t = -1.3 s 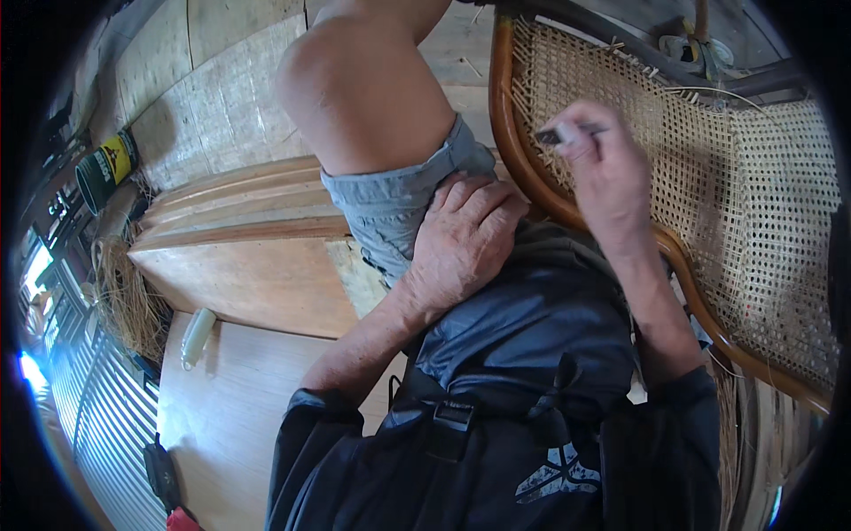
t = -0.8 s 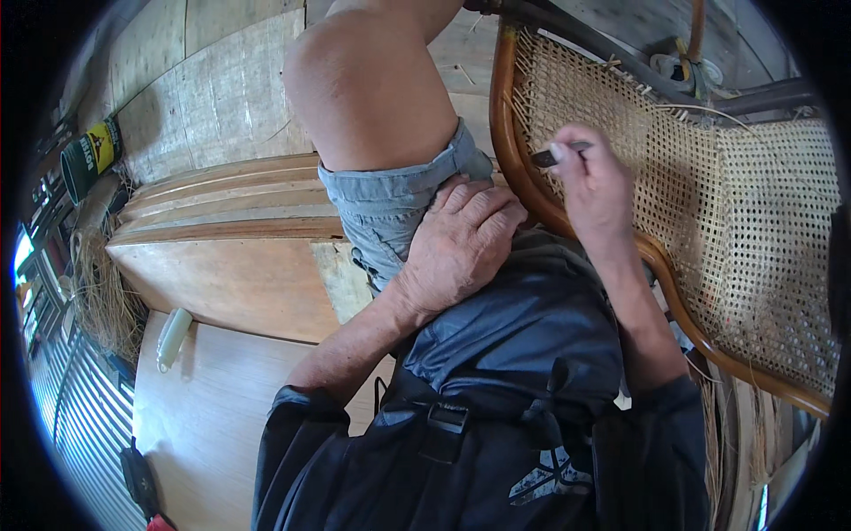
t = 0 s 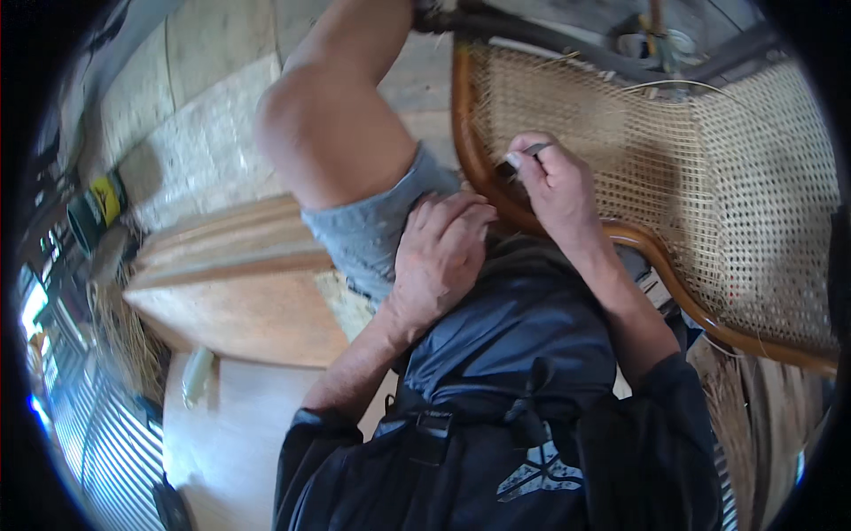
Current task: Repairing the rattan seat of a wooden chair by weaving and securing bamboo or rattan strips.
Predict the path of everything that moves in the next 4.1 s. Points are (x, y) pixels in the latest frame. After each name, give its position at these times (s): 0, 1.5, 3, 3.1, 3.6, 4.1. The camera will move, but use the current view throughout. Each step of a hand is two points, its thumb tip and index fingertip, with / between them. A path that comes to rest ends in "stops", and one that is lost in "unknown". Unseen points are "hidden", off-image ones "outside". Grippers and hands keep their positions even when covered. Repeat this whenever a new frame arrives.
small metal knife: (521, 159) (607, 220) hidden hidden hidden hidden
long thin rattan strip: (678, 82) (678, 82) (693, 76) (694, 76) (704, 76) hidden
wooden chair with woven rattan seat: (665, 179) (685, 184) (676, 177) stops
left hand: (483, 239)/(499, 210) (596, 213)/(593, 209) (659, 78)/(652, 73) (660, 78)/(652, 73) (669, 81)/(661, 73) (665, 143)/(650, 138)
right hand: (516, 157)/(519, 148) (585, 342)/(588, 336) (633, 110)/(644, 149) (633, 107)/(646, 149) (638, 133)/(646, 155) (619, 295)/(625, 275)

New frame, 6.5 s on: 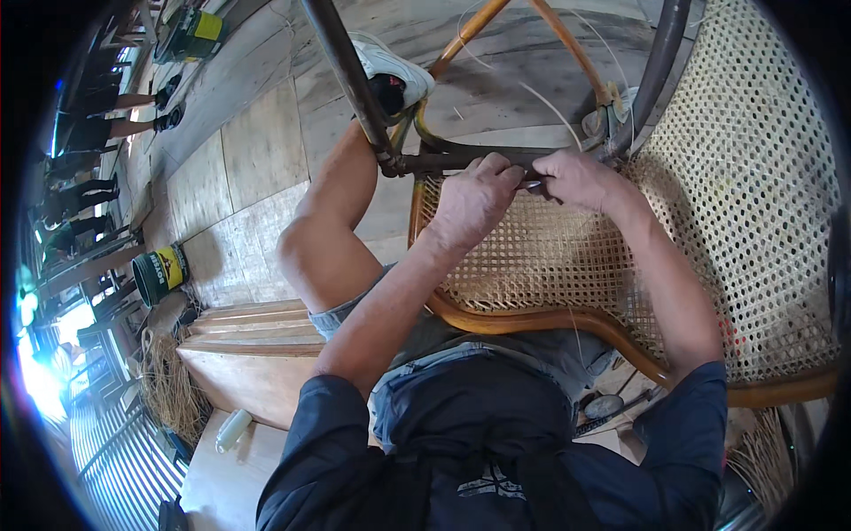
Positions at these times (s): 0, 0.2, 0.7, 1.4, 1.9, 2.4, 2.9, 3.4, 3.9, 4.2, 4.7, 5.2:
small metal knife: (529, 185) (521, 179) (508, 172) hidden hidden hidden hidden hidden hidden hidden (516, 191) (523, 242)
long thin rattan strip: (556, 113) (549, 173) (562, 171) (564, 215) (596, 153) (596, 158) (611, 157) (612, 156) (609, 156) (605, 158) (553, 169) (550, 157)
left hand: (514, 185)/(517, 175) (513, 183)/(509, 177) (520, 191)/(522, 184) (529, 218)/(528, 215) (536, 174)/(537, 170) (541, 173)/(539, 171) (546, 171)/(544, 170) (554, 172)/(548, 166) (548, 171)/(544, 169) (541, 177)/(538, 170) (520, 198)/(501, 200) (519, 210)/(516, 227)
right hand: (544, 177)/(538, 181) (586, 161)/(579, 160) (579, 180)/(577, 178) (590, 203)/(589, 203) (572, 183)/(573, 182) (576, 180)/(576, 177) (572, 177)/(570, 171) (569, 175)/(564, 168) (570, 177)/(565, 171) (564, 178)/(561, 171) (564, 160)/(569, 161) (546, 255)/(546, 250)

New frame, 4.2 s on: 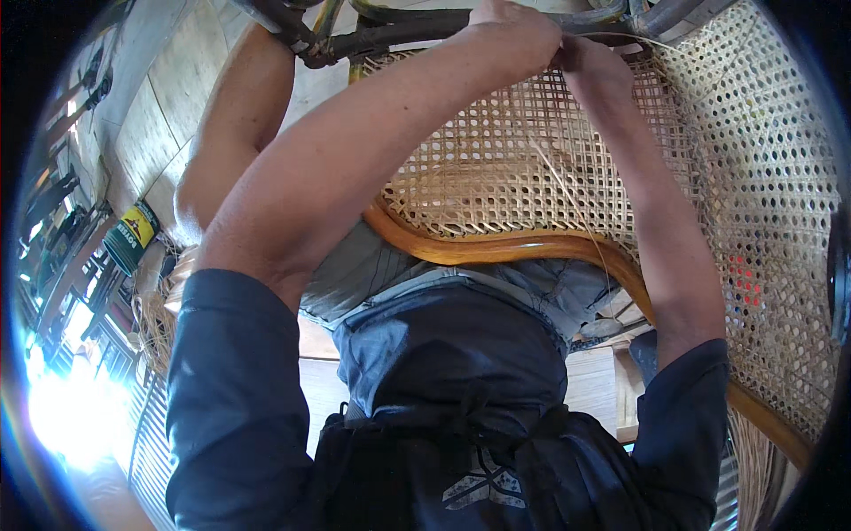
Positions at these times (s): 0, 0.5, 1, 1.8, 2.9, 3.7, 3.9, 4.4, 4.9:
small metal knife: hidden (495, 67) (506, 138) outside hidden hidden hidden hidden hidden
long thin rattan strip: (625, 36) (549, 40) (544, 24) (637, 23) outside (610, 5) outside (597, 31) (628, 17)
left hand: (532, 49)/(527, 40) (500, 76)/(473, 79) (499, 94)/(495, 116) outside (518, 45)/(516, 38) (511, 52)/(513, 50) (521, 66)/(518, 66) (512, 58)/(519, 50) (452, 96)/(454, 88)
right hand: (564, 53)/(559, 44) (566, 29)/(572, 32) (539, 153)/(539, 145) unknown

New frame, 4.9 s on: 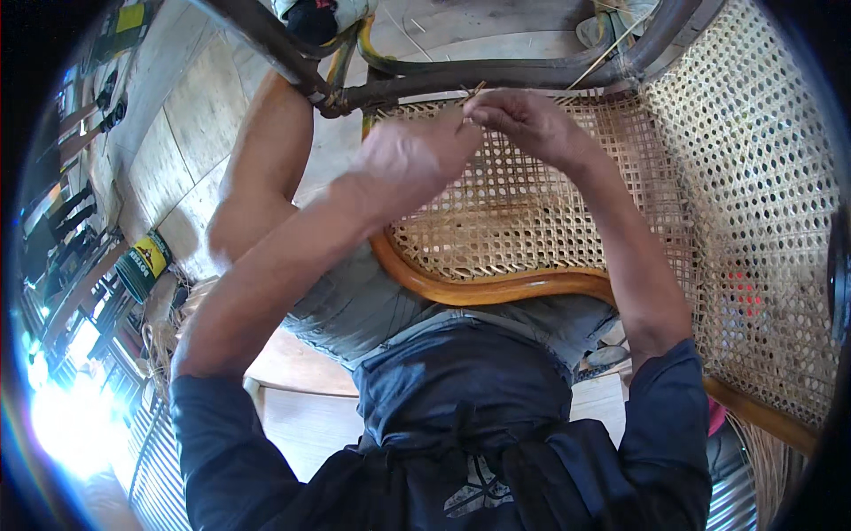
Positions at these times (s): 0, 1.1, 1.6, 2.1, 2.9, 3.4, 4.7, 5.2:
small metal knife: hidden hidden hidden (474, 84) (473, 88) (474, 99) (364, 221) (359, 248)
long thin rattan strip: (605, 56) (596, 57) (600, 54) (607, 48) (592, 52) (618, 35) (402, 217) (402, 240)
left hand: (451, 148)/(452, 139) (511, 104)/(508, 99) (508, 110)/(502, 108) (458, 108)/(455, 107) (482, 112)/(485, 124) (480, 123)/(484, 135) (379, 250)/(378, 257) (366, 265)/(366, 269)
right hand: (485, 103)/(480, 98) (548, 99)/(555, 100) (547, 97)/(550, 98) (556, 96)/(538, 84) (559, 97)/(541, 84) (576, 80)/(569, 78) (569, 82)/(565, 83) (437, 197)/(435, 187)

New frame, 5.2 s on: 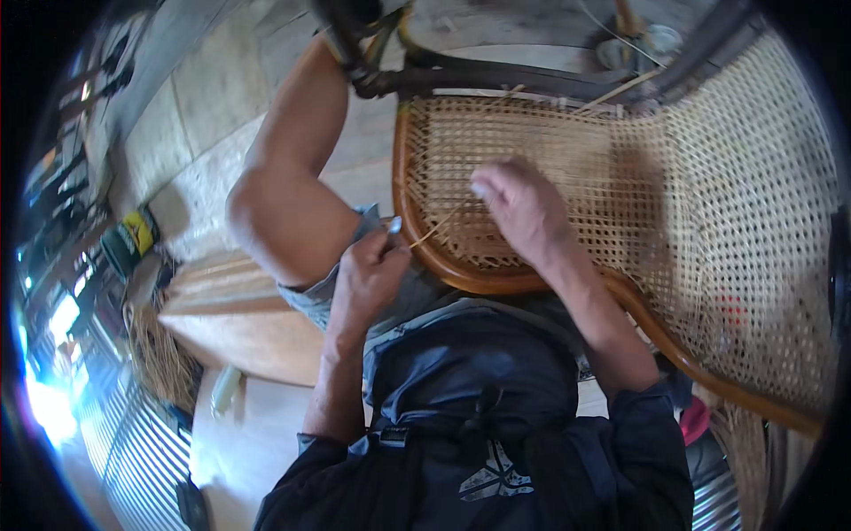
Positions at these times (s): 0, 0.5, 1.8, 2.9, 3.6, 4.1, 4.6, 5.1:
small metal knife: (394, 228) (370, 184) hidden hidden (516, 95) (535, 105) (557, 97) (566, 98)
round tin of nails: hidden (624, 370) (562, 310) (384, 293) (547, 130) (564, 107) (602, 77) (603, 74)
long thin rattan strip: (439, 226) (452, 245) (477, 280) (477, 280) (556, 35) (593, 196) (663, 84) (646, 84)
left hand: (399, 246)/(397, 251) (375, 179)/(413, 206) (555, 296)/(547, 265) (368, 290)/(375, 279) (524, 132)/(518, 129) (554, 108)/(542, 103) (569, 109)/(558, 99) (585, 107)/(580, 105)
right hand: (484, 186)/(483, 176) (614, 357)/(617, 352) (583, 366)/(594, 357) (492, 124)/(490, 116) (616, 68)/(608, 62) (559, 102)/(555, 94) (596, 89)/(594, 77) (595, 78)/(593, 69)

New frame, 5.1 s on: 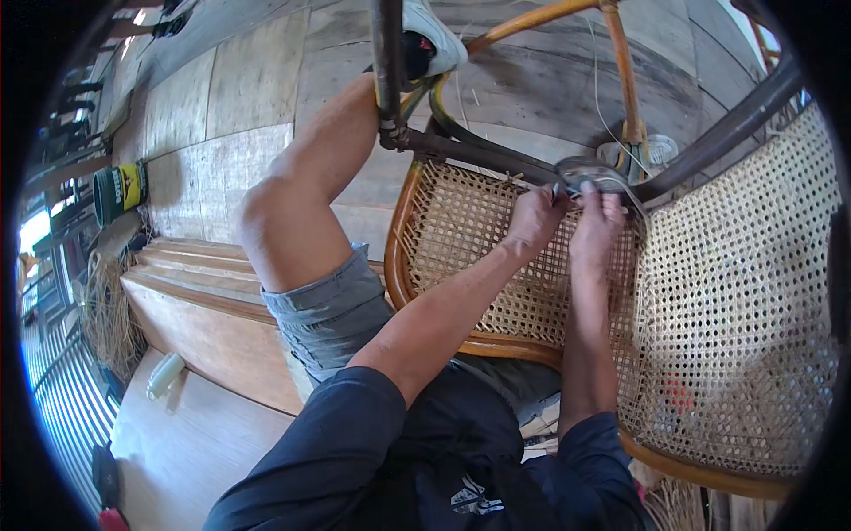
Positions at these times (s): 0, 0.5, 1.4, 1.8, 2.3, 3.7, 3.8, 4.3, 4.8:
small metal knife: (555, 192) (510, 178) hidden hidden (508, 256) hidden hidden hidden hidden
round tin of nails: (590, 179) (676, 427) hidden hidden hidden hidden hidden hidden hidden
long thin rattan strip: (625, 192) (555, 205) (613, 203) (613, 203) (609, 206) (622, 194) (619, 192) (618, 194) (618, 200)
left hand: (568, 203)/(565, 201) (513, 199)/(516, 195) (491, 305)/(499, 290) (460, 301)/(470, 284) (515, 278)/(498, 274) (542, 203)/(538, 195) (537, 205)/(533, 200) (526, 209)/(524, 210) (480, 189)/(470, 181)
right hand: (584, 180)/(584, 171) (674, 410)/(679, 397) (557, 397)/(554, 392) (538, 209)/(527, 193) (653, 178)/(651, 163) (563, 209)/(564, 208) (560, 213)/(562, 211) (553, 211)/(554, 206) (535, 182)/(529, 177)

